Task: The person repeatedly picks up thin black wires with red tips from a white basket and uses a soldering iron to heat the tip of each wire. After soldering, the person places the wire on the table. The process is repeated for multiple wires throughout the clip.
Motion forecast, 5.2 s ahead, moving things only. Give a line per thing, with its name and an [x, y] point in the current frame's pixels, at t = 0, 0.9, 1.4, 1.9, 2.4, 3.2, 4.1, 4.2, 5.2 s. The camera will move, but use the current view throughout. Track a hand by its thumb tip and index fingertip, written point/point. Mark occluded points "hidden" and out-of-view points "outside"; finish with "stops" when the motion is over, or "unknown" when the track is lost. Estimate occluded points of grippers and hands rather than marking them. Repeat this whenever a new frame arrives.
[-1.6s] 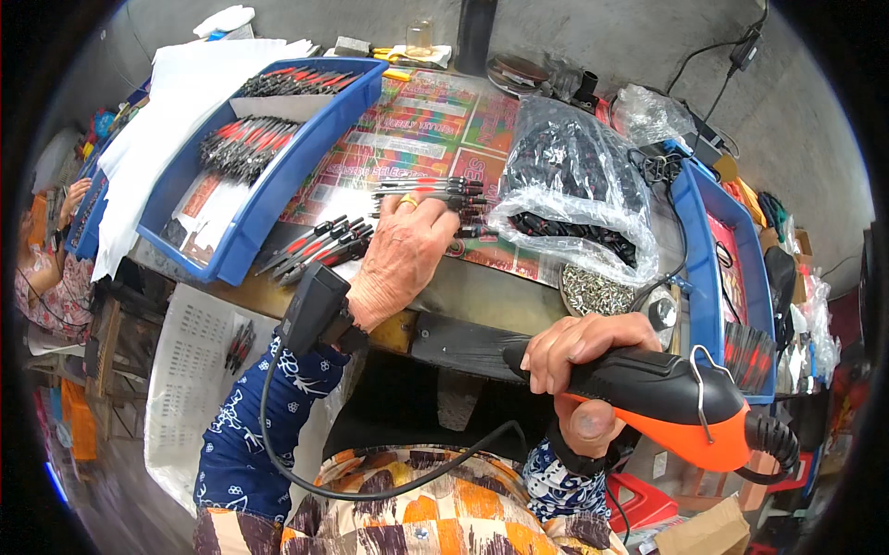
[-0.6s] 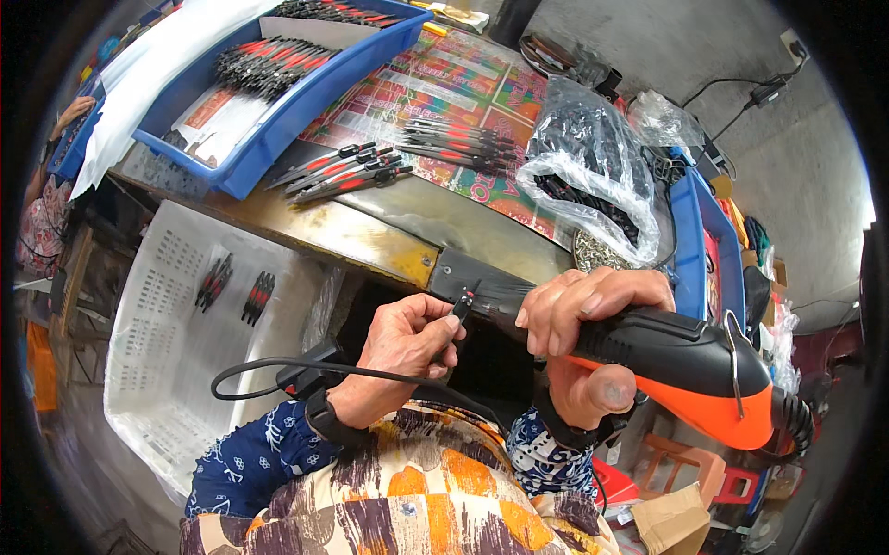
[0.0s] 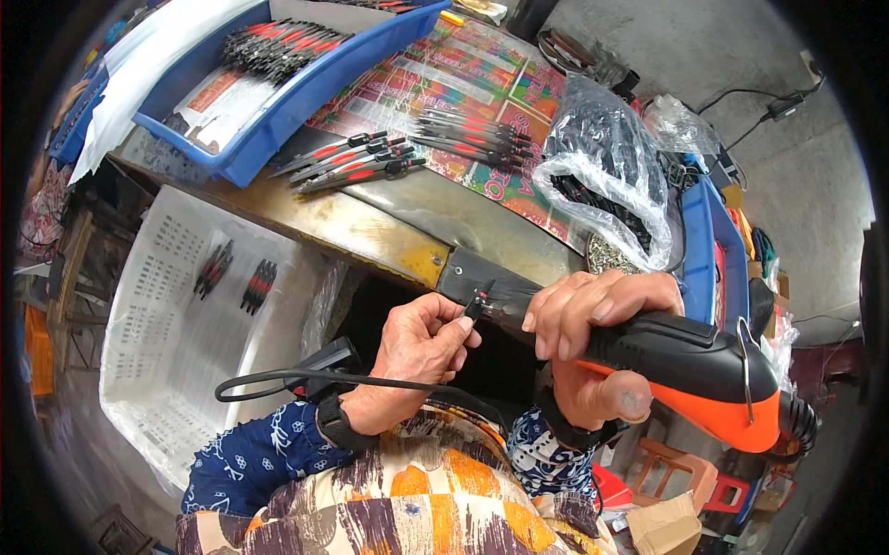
orange and black electric screwdriver: [658, 361] [649, 351] [646, 350] [646, 353] [637, 334] [638, 328] [683, 378] [682, 378] [657, 355]
bunch of black and red compasses: [351, 162] [351, 162] [351, 162] [351, 162] [351, 162] [351, 162] [363, 157] [365, 155] [387, 158]
left hand: [471, 319]/[470, 321] [474, 321]/[469, 325] [475, 320]/[469, 324] [474, 320]/[470, 324] [474, 323]/[470, 329] [471, 324]/[468, 332] [377, 186]/[350, 155] [376, 184]/[348, 151] [382, 172]/[369, 138]
right hand: [642, 442]/[611, 303] [623, 439]/[590, 297] [622, 437]/[583, 280] [636, 469]/[595, 296] [572, 432]/[557, 278] [583, 392]/[558, 265] [616, 403]/[632, 314] [612, 401]/[632, 314] [634, 374]/[620, 298]

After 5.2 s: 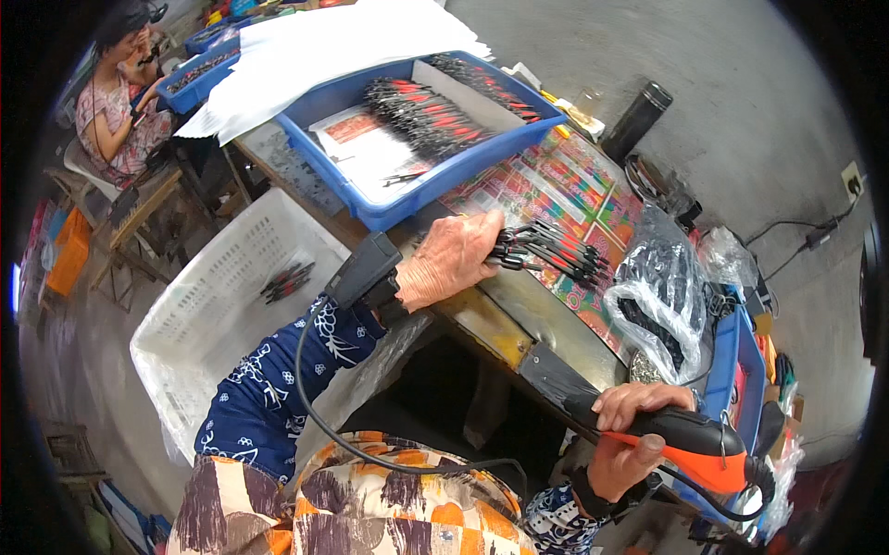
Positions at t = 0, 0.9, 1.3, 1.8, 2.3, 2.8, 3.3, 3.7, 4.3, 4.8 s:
orange and black electric screwdriver: [672, 436] [645, 399] [624, 376] [627, 374] [628, 381] [657, 400] [689, 431] [695, 435] [701, 448] [699, 460]
bunch of black and red compasses: [500, 253] [300, 319] [298, 295] [302, 286] stops
left hand: [492, 262]/[491, 232] [288, 300]/[292, 298] [306, 299]/[303, 299] [320, 297]/[310, 291] [300, 303]/[304, 301] [345, 254]/[348, 249] [552, 265]/[559, 254] [580, 272]/[589, 263] [584, 256]/[590, 252] [555, 322]/[554, 314]
right hand: [657, 442]/[653, 397] [641, 402]/[634, 367] [623, 388]/[621, 349] [622, 376]/[624, 352] [627, 387]/[630, 360] [645, 413]/[641, 368] [650, 436]/[668, 396] [639, 441]/[673, 402] [637, 453]/[684, 411] [637, 473]/[688, 423]

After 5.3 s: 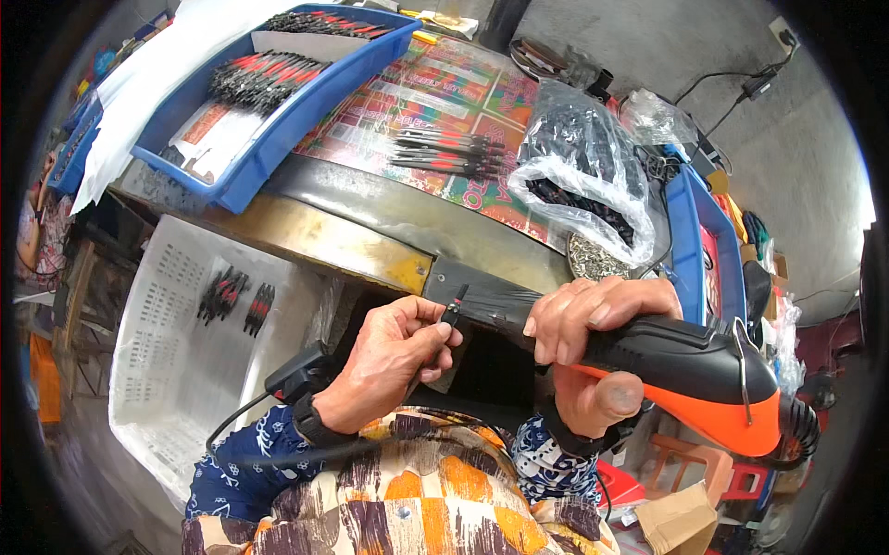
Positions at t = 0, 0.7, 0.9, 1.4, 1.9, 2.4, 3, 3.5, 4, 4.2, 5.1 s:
orange and black electric screwdriver: [658, 365] [632, 332] [628, 329] [624, 330] [609, 319] [608, 314] [608, 327] [602, 316] [583, 285] [582, 282] [641, 344]
black and red compass: [447, 321] [452, 315] [452, 314] [452, 315] [452, 315] [453, 314] [453, 314] [454, 313] [453, 313] [454, 313] [426, 316]
left hand: [449, 325]/[450, 318] [455, 320]/[452, 324] [456, 319]/[453, 326] [456, 320]/[453, 324] [460, 323]/[455, 327] [459, 321]/[454, 329] [460, 321]/[456, 325] [461, 320]/[456, 327] [460, 322]/[453, 330] [459, 323]/[453, 330] [441, 320]/[431, 302]
right hand: [562, 406]/[616, 311] [557, 379]/[587, 283] [582, 378]/[581, 273] [565, 387]/[582, 280] [589, 398]/[550, 281] [603, 392]/[551, 274] [597, 420]/[552, 273] [566, 406]/[546, 268] [522, 377]/[508, 259] [529, 370]/[509, 253] [622, 397]/[588, 274]

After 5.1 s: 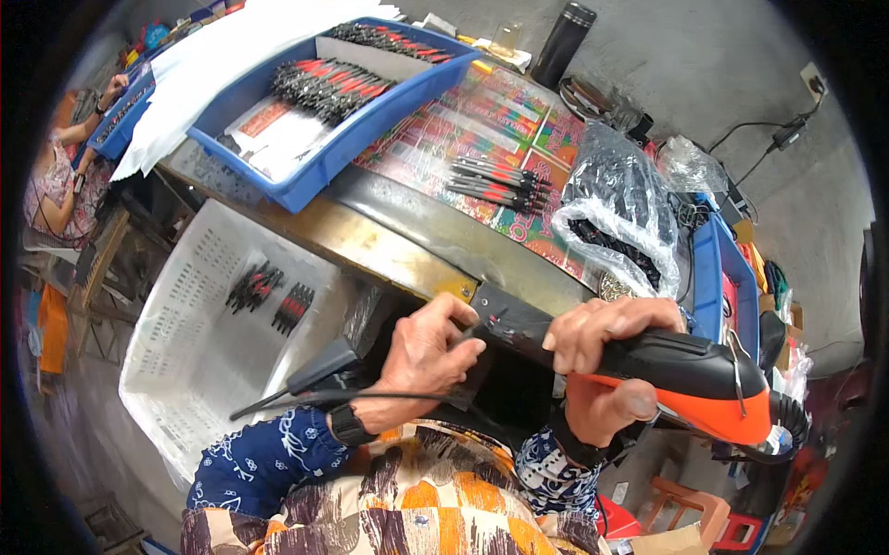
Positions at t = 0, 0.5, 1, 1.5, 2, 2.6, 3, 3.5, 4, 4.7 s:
orange and black electric screwdriver: [661, 372] [683, 373] [684, 363] [690, 360] [685, 389] [662, 385] [651, 368] [644, 364] [635, 355] [638, 350]
black and red compass: [465, 334] [383, 189] stops
black and red compass: hidden hidden hidden hidden [488, 281] [485, 343] [487, 342] stops
left hand: [478, 340]/[470, 322] [391, 195]/[388, 181] [497, 209]/[503, 197] [505, 201]/[507, 198] [498, 289]/[501, 267] [489, 345]/[486, 342] [492, 347]/[486, 344] stops
right hand: [643, 412]/[622, 311] [609, 391]/[641, 325] [602, 379]/[643, 322] [627, 377]/[649, 318] [600, 407]/[657, 340] [581, 419]/[622, 332] [639, 430]/[612, 319] [635, 430]/[609, 321] [606, 414]/[584, 317] [621, 413]/[590, 307]

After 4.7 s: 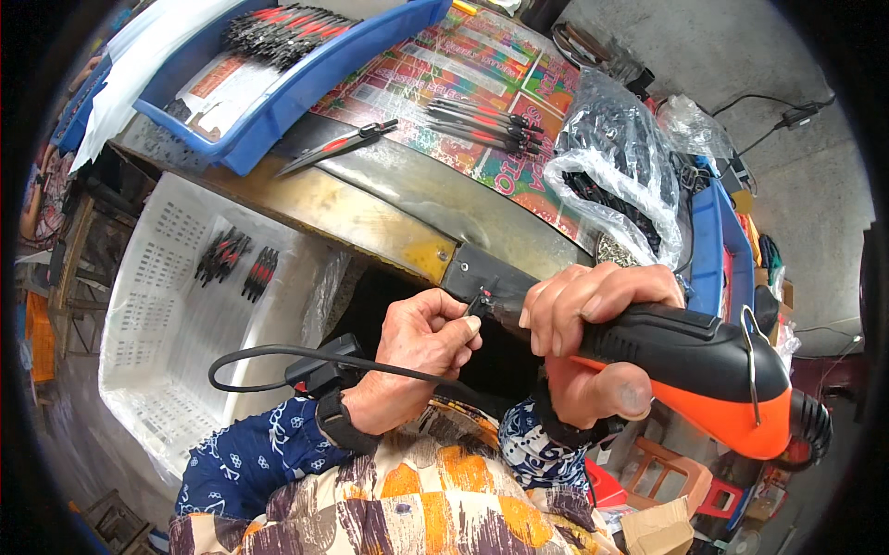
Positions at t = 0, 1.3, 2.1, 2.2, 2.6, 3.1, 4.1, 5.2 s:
orange and black electric screwdriver: [663, 359] [651, 342] [652, 338] [651, 341] [677, 387] [711, 387] [706, 359] [706, 400]
black and red compass: [474, 311] [469, 306] [467, 310] [466, 311] [460, 327] [370, 171] [354, 158] [354, 158]
left hand: [479, 319]/[470, 316] [477, 321]/[471, 323] [475, 320]/[470, 322] [475, 318]/[470, 320] [471, 323]/[463, 307] [377, 176]/[373, 157] [503, 138]/[503, 130] [456, 303]/[460, 280]
right hand: [638, 445]/[601, 292] [590, 423]/[567, 272] [577, 410]/[565, 261] [577, 402]/[563, 260] [659, 428]/[627, 283] [703, 428]/[670, 313] [654, 375]/[670, 307] [704, 453]/[680, 325]

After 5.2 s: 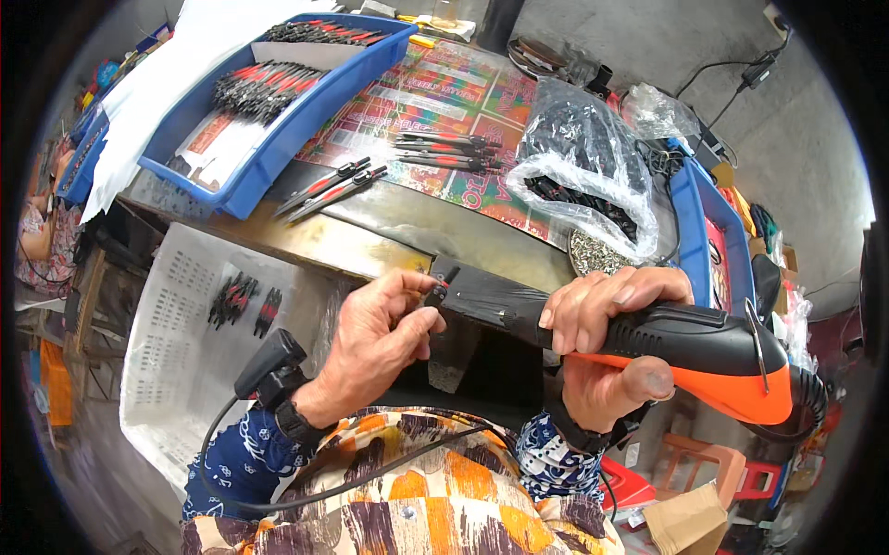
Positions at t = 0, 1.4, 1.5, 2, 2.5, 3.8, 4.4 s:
orange and black electric screwdriver: [668, 351] [614, 325] [614, 325] [601, 323] [598, 318] [587, 316] [563, 286]
black and red compass: [429, 305] [456, 317] stops
left hand: [435, 310]/[438, 290] [461, 324]/[456, 324] stops
right hand: [673, 404]/[629, 286] [577, 388]/[577, 266] [591, 396]/[575, 270] [583, 415]/[548, 284] [583, 403]/[544, 280] [589, 424]/[543, 271] [532, 377]/[507, 257]

